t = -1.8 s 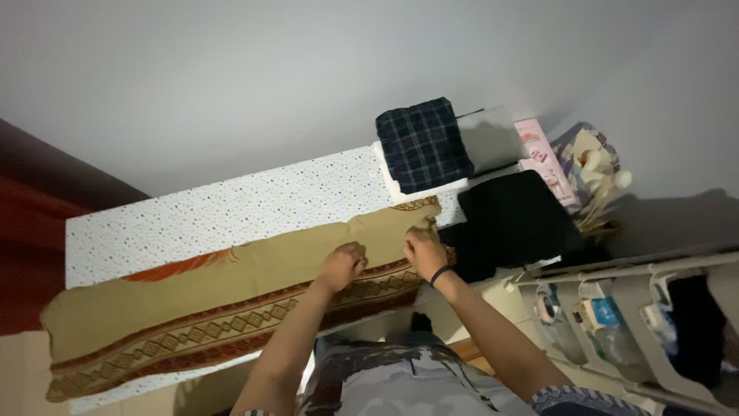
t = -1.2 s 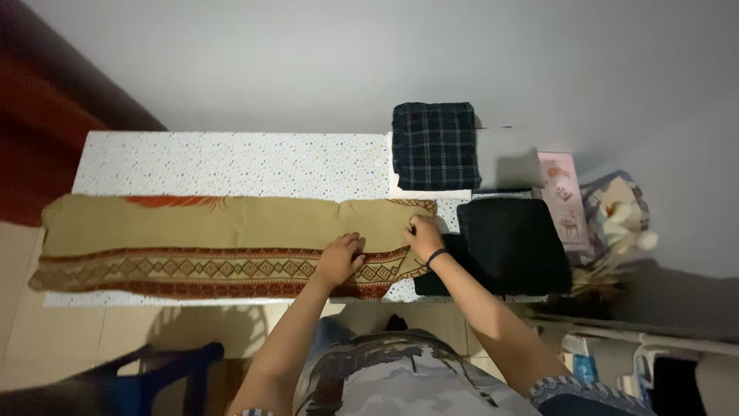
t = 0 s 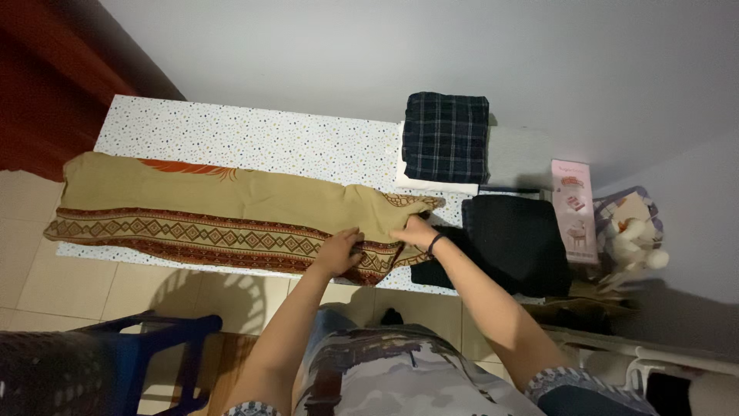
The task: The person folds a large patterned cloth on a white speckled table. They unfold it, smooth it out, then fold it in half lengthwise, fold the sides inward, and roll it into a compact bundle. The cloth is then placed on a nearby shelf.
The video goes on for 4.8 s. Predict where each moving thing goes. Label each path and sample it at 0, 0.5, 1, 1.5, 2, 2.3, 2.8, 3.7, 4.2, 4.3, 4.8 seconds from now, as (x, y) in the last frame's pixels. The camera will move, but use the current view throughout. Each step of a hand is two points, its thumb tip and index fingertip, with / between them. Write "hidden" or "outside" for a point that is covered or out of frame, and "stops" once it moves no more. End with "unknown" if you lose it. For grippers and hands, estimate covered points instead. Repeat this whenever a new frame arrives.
left hand: (359, 257)/(360, 235) (358, 252)/(359, 235) (391, 282)/(385, 255) (398, 274)/(385, 270) (366, 287)/(376, 264) (377, 279)/(376, 270) (345, 260)/(348, 254) (333, 244)/(332, 240) (329, 206)/(327, 203) (331, 203)/(326, 197) (338, 215)/(331, 197)
right hand: (393, 234)/(393, 231) (410, 235)/(422, 248) (418, 242)/(418, 252) (425, 232)/(439, 239) (389, 295)/(386, 267) (397, 288)/(393, 263) (407, 267)/(411, 253) (421, 277)/(423, 251) (430, 223)/(440, 231) (428, 216)/(440, 219) (394, 227)/(395, 220)

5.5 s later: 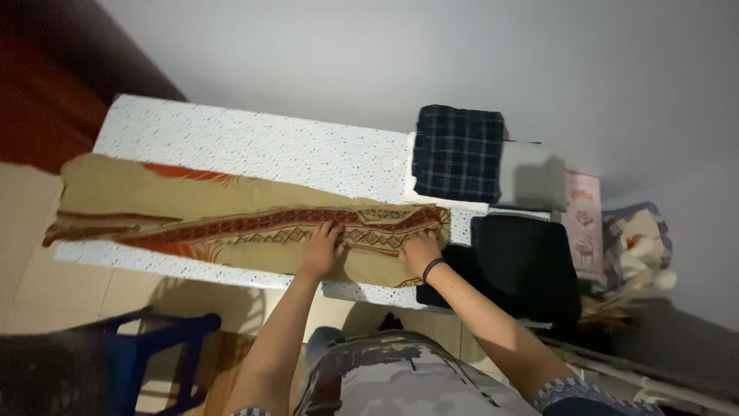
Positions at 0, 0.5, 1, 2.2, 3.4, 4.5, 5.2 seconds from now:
tan and orange patterned cloth: (256, 224) (275, 227) (310, 222) (308, 230) (297, 240) (337, 248) (339, 251)
left hand: (342, 247)/(339, 228) (319, 251)/(317, 241) (296, 228)/(294, 214) (282, 213)/(277, 207) (293, 234)/(284, 204) (214, 220)/(209, 206) (206, 234)/(211, 221)
right hand: (401, 255)/(410, 251) (389, 260)/(393, 263) (364, 248)/(368, 247) (376, 218)/(378, 212) (356, 233)/(369, 213) (283, 216)/(286, 198) (287, 218)/(296, 210)

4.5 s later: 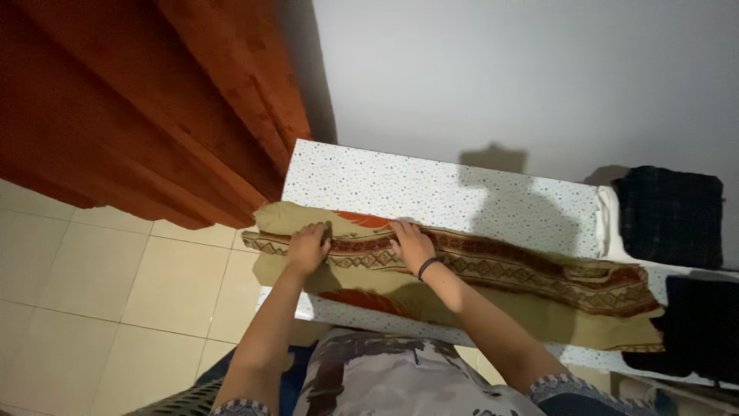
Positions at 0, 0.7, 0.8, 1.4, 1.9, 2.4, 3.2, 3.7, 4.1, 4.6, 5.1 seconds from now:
left hand: (328, 243)/(323, 229) (323, 257)/(326, 244) (319, 248)/(321, 238) (326, 237)/(322, 225) (304, 246)/(310, 227) (303, 244)/(307, 229) (280, 247)/(289, 229) (282, 260)/(279, 238) (301, 257)/(296, 234) (365, 268)/(374, 243) (373, 258)/(379, 233)
right hand: (393, 240)/(395, 222) (396, 243)/(403, 234) (399, 239)/(405, 233) (391, 239)/(397, 229) (398, 262)/(393, 251) (399, 257)/(396, 252) (384, 266)/(388, 258) (375, 277)/(377, 265) (388, 275)/(390, 261) (404, 274)/(404, 250) (441, 271)/(449, 248)

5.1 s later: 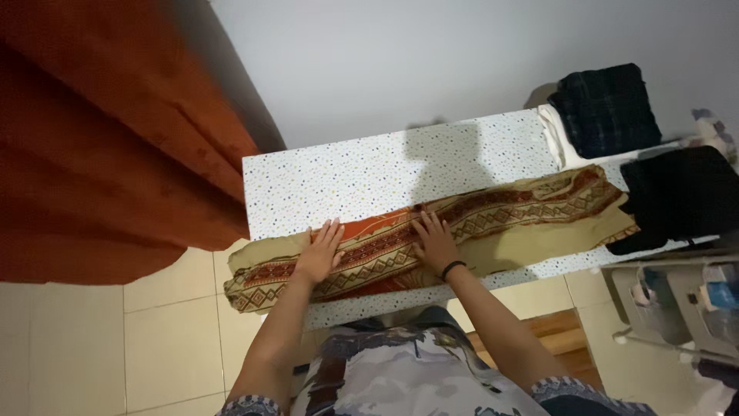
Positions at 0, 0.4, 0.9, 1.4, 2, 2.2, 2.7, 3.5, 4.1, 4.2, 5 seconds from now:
tan and orange patterned cloth: (427, 244) (418, 242) (395, 241) (377, 236) (382, 233) (387, 235) (380, 229) (366, 222) (361, 235) (359, 234) (361, 226)
left hand: (344, 251)/(343, 225) (363, 248)/(372, 223) (405, 254)/(406, 235) (402, 243)/(403, 230) (397, 242)/(397, 237) (402, 245)/(402, 239) (402, 264)/(403, 255) (403, 272)/(398, 252) (446, 258)/(446, 245) (452, 254)/(451, 245) (485, 239)/(483, 221)
right hand: (414, 243)/(414, 219) (429, 239)/(433, 216) (455, 239)/(452, 221) (490, 221)/(485, 209) (496, 217)/(494, 210) (500, 224)/(500, 216) (504, 242)/(497, 231) (496, 258)/(496, 242) (504, 227)/(503, 222) (506, 221)/(505, 217) (529, 189)/(525, 184)

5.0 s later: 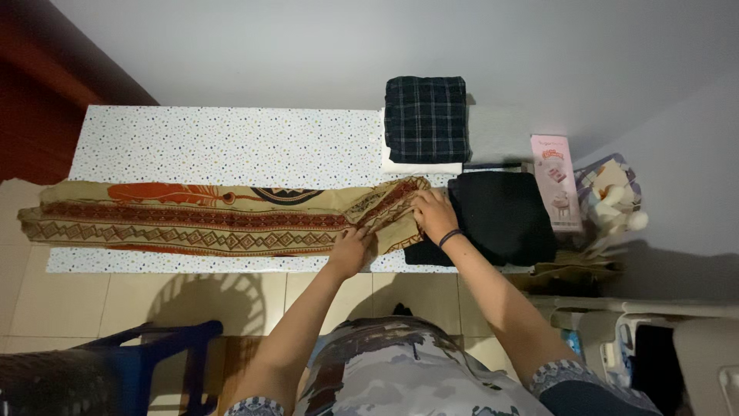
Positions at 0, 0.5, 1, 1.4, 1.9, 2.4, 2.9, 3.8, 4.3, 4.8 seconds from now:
tan and orange patterned cloth: (231, 220) (231, 228) (229, 228) (230, 228) (227, 227) (198, 226) (184, 223) (183, 228) (175, 231) (173, 234)
left hand: (367, 254)/(371, 235) (370, 254)/(368, 249) (375, 256)/(366, 225) (370, 254)/(361, 224) (358, 253)/(358, 243) (338, 222)/(345, 224) (300, 218)/(308, 222) (287, 220)/(283, 220) (273, 214)/(266, 201) (293, 246)/(278, 209)
right hand: (416, 210)/(415, 205) (416, 250)/(423, 246) (411, 222)/(426, 221) (405, 224)/(429, 212) (388, 230)/(391, 225) (340, 251)/(344, 238) (319, 241)/(320, 239) (322, 234)/(326, 207) (313, 240)/(317, 210) (312, 246)/(317, 214)

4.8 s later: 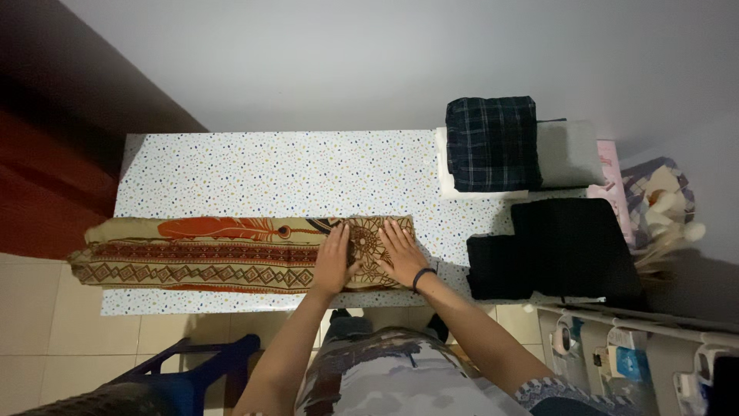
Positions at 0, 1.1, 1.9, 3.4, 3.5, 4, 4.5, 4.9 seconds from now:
tan and orange patterned cloth: (248, 253) (250, 256) (252, 252) (299, 253) (294, 251) (283, 245) (282, 251) (289, 252)
left hand: (363, 262)/(347, 226) (384, 281)/(377, 232) (364, 287)/(355, 228) (419, 238)/(419, 226) (413, 230)/(412, 221) (368, 226)/(365, 227) (351, 237)/(339, 226) (374, 282)/(369, 227)
right hand: (378, 261)/(382, 229) (378, 282)/(383, 229) (395, 242)/(407, 238) (440, 235)/(445, 228) (429, 235)/(435, 229) (386, 256)/(384, 246) (389, 266)/(390, 232) (378, 273)/(375, 230)

